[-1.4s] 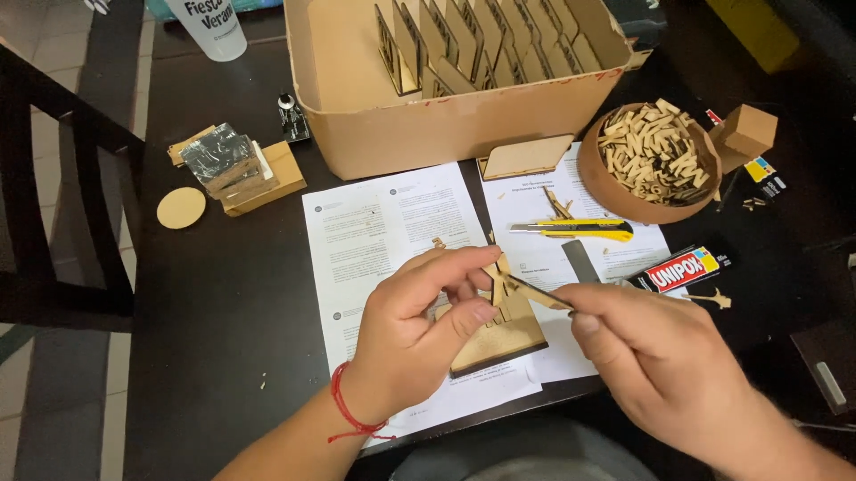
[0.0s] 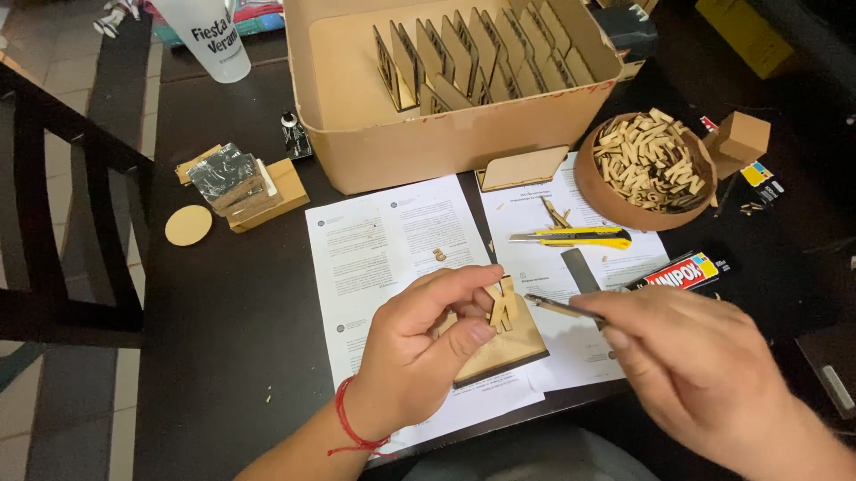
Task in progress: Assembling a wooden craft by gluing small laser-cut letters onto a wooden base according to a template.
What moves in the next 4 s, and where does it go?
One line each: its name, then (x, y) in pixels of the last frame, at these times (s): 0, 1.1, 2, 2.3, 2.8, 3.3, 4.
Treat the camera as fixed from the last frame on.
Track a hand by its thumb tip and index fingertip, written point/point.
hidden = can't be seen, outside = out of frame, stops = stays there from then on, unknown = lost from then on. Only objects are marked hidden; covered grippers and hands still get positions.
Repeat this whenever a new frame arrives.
thin wooden glue applicator stick: (562, 309) (546, 327) (532, 337) (534, 344) (531, 334) (540, 347) (533, 338)
right hand: (613, 333)/(580, 302) (583, 349)/(567, 318) (571, 349)/(550, 356) (570, 359)/(554, 363) (564, 350)/(544, 367) (573, 362)/(554, 370) (556, 357)/(549, 332)

